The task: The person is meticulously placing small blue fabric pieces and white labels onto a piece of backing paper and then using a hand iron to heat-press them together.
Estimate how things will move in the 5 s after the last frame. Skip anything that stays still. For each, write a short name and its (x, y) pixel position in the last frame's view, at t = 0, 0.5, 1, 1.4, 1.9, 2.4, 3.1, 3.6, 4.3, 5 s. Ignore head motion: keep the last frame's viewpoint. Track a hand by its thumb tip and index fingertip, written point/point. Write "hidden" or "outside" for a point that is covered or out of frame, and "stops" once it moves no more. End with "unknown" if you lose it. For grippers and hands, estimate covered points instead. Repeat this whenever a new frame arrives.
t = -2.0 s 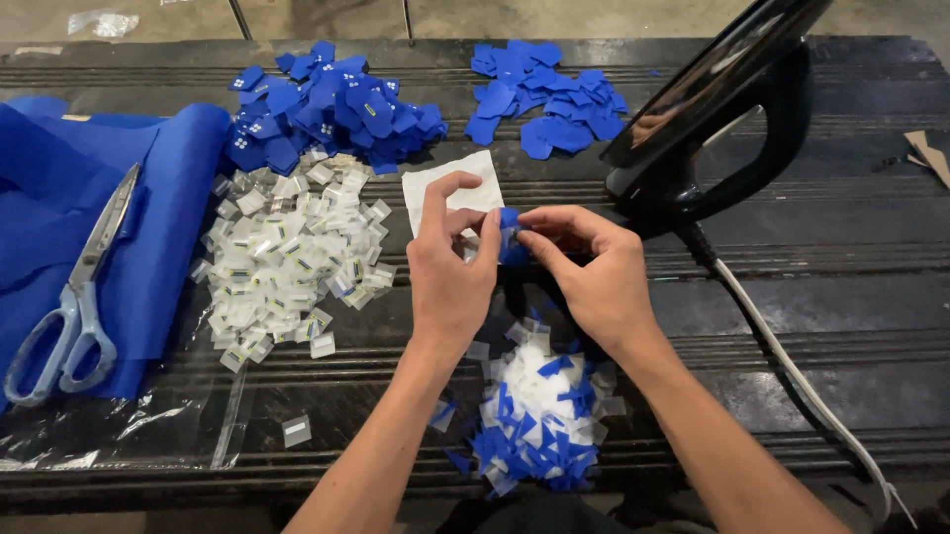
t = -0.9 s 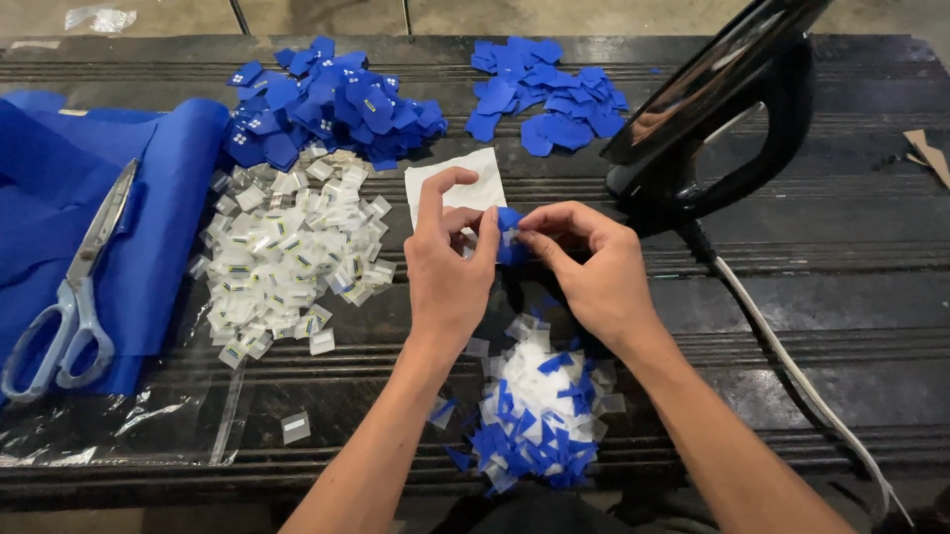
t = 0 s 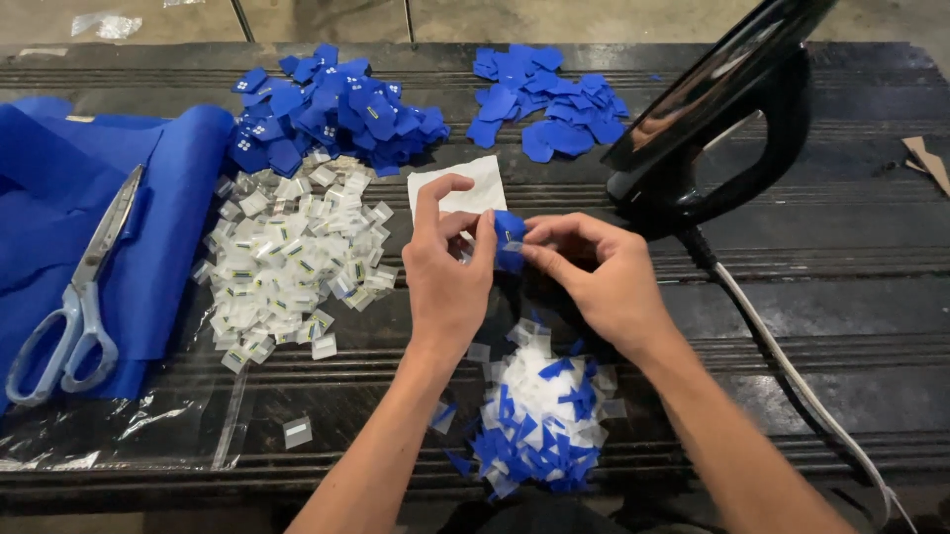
blue fabric piece with printed logo: (508, 240) (511, 242) (515, 243) (515, 243) (523, 247) (524, 247) (534, 231) stops
clear backing film: (514, 246) (529, 325) hidden hidden hidden hidden hidden hidden hidden hidden
left hand: (486, 216)/(473, 186) (491, 218)/(476, 190) (498, 219)/(483, 186) (501, 217)/(487, 188) (512, 222)/(498, 195) (512, 223)/(499, 193) (527, 239)/(502, 191) (522, 236)/(497, 186) stops
right hand: (520, 249)/(522, 235) (535, 324)/(530, 310) (537, 248)/(545, 214) (526, 244)/(540, 187) (527, 246)/(538, 189) (529, 243)/(538, 188) (548, 222)/(561, 188) (536, 224)/(563, 185) (530, 242)/(553, 184) (538, 233)/(561, 186)

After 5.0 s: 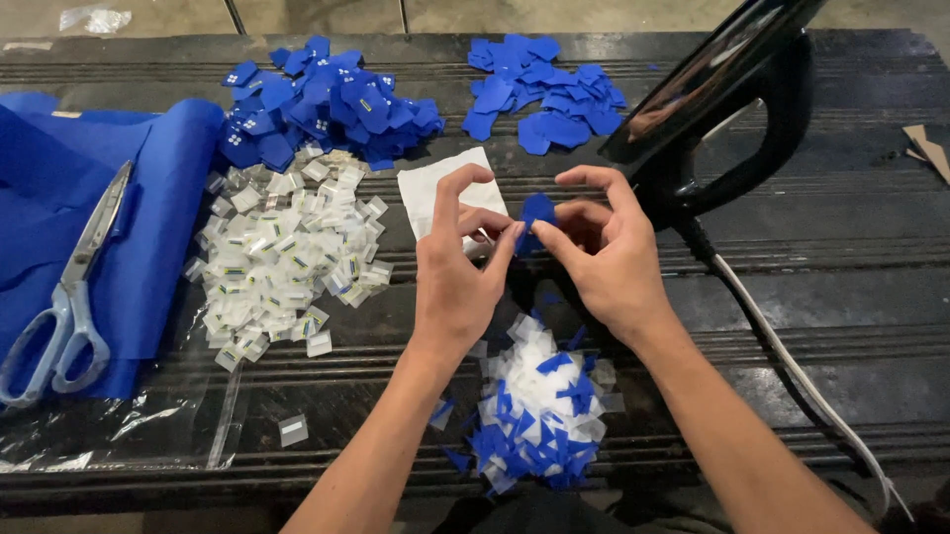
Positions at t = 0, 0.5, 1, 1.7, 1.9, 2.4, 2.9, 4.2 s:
blue fabric piece with printed logo: (534, 223) (532, 223) (529, 222) (367, 84) (364, 85) (362, 90) stops
blue fabric piece: (566, 129) (566, 129) (566, 129) (566, 129) (566, 129) (566, 129) (566, 129) (533, 208)
left hand: (517, 226)/(492, 180) (513, 225)/(489, 181) (516, 223)/(491, 183) (362, 102)/(361, 97) (351, 102)/(352, 98) (406, 98)/(404, 95) (533, 179)/(545, 167) (511, 209)/(507, 199)
right hand: (534, 226)/(557, 178) (556, 214)/(572, 172) (540, 215)/(559, 175) (547, 210)/(546, 187) (547, 211)/(543, 188) (543, 214)/(542, 199) (550, 218)/(540, 206) (544, 211)/(549, 181)

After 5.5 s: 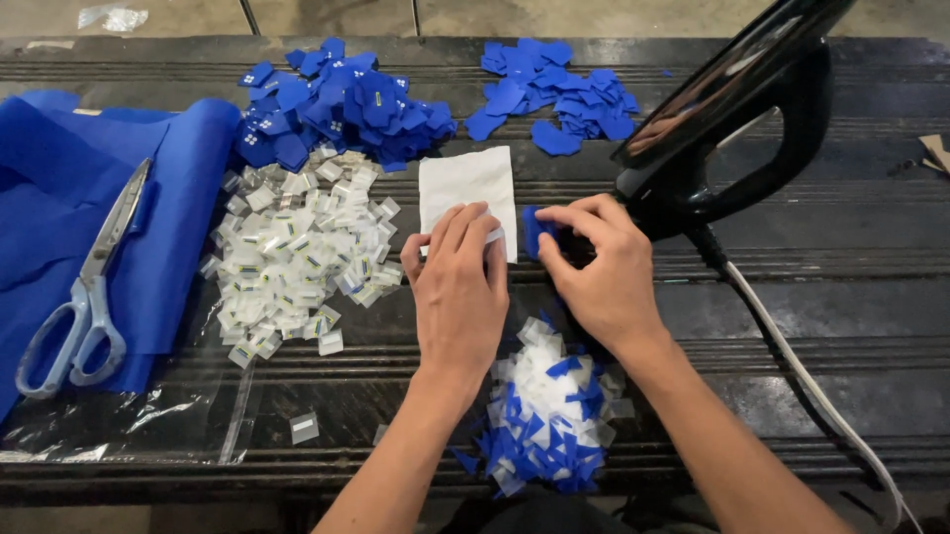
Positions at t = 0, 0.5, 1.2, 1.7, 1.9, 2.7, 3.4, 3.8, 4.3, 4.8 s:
small translucent label: hidden hidden hidden hidden (404, 189) (539, 217) (532, 226) (535, 225) (545, 219) (532, 229)
left hand: (502, 245)/(500, 226) (489, 245)/(492, 224) (394, 218)/(382, 180) (379, 184)/(366, 144) (401, 171)/(368, 142) (528, 214)/(481, 199) (524, 223)/(475, 197) (526, 224)/(477, 199) (511, 208)/(521, 206) (533, 253)/(531, 215)
right hand: (545, 232)/(537, 211) (546, 229)/(537, 211) (554, 229)/(543, 212) (554, 227)/(543, 210) (557, 224)/(545, 208) (547, 223)/(545, 203) (528, 241)/(536, 212) (528, 240)/(536, 219) (546, 232)/(547, 211) (542, 239)/(536, 222)

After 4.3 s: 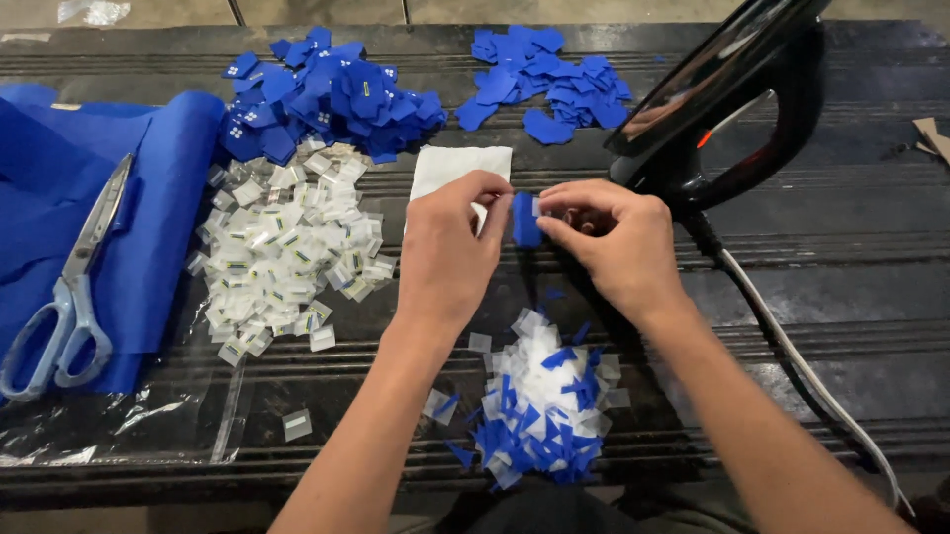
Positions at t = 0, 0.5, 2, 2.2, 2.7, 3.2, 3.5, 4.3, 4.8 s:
left hand: (503, 198)/(513, 196) (526, 245)/(523, 205) stops

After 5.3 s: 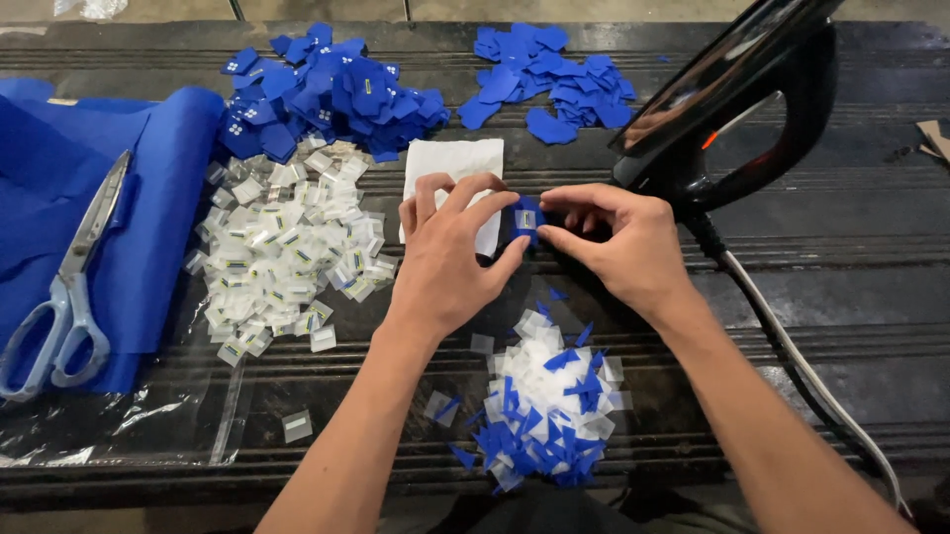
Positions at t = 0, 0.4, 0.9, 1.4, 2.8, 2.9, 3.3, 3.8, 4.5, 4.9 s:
white paper sheet: (453, 193) (451, 198) (457, 169) (508, 198) (531, 228) stops
left hand: (519, 243)/(517, 203) (467, 265)/(484, 197) (463, 198)/(473, 175) (509, 248)/(529, 217) (482, 209)/(452, 176) (482, 210)/(451, 174) (481, 210)/(451, 174) (516, 237)/(508, 206) (515, 250)/(505, 213) (511, 250)/(505, 219)
right hand: (540, 234)/(543, 194) (541, 233)/(542, 197) (564, 196)/(546, 180) (545, 191)/(551, 147) (563, 219)/(590, 217) (564, 218)/(589, 217) (564, 216)/(589, 215) (545, 232)/(557, 226) (582, 210)/(588, 199) (736, 149)/(784, 196)

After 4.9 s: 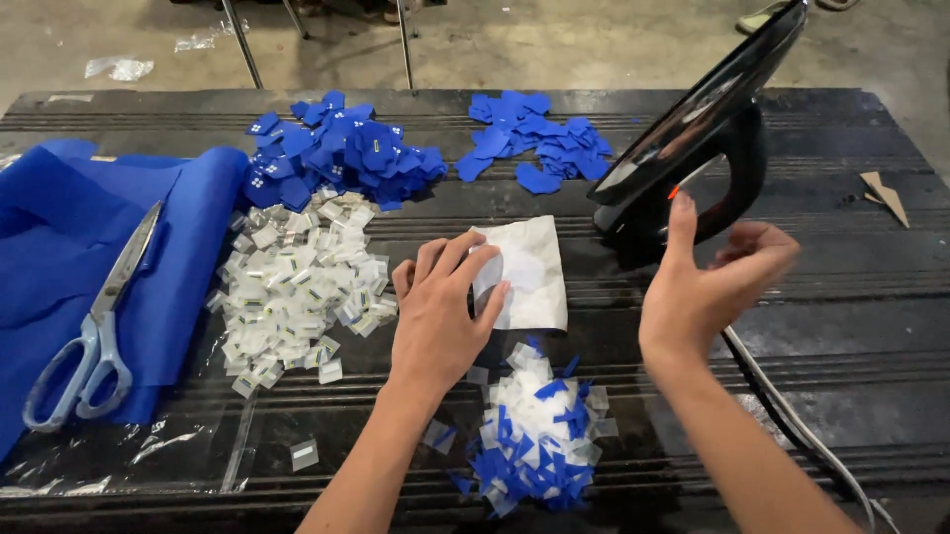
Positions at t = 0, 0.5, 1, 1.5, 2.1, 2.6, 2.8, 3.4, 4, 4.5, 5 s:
black clothes iron: (689, 156) (672, 153) (637, 225) (636, 267) (636, 270) (636, 274) (638, 269) (636, 271) (637, 248) (664, 143) (696, 158)
right hand: (689, 201)/(732, 239) (713, 151)/(718, 180) (617, 149)/(681, 175) (607, 200)/(663, 225) (591, 214)/(647, 221) (595, 222)/(645, 221) (593, 216)/(645, 224) (598, 228)/(644, 224) (615, 187)/(659, 208) (692, 152)/(711, 145) (691, 200)/(707, 206)

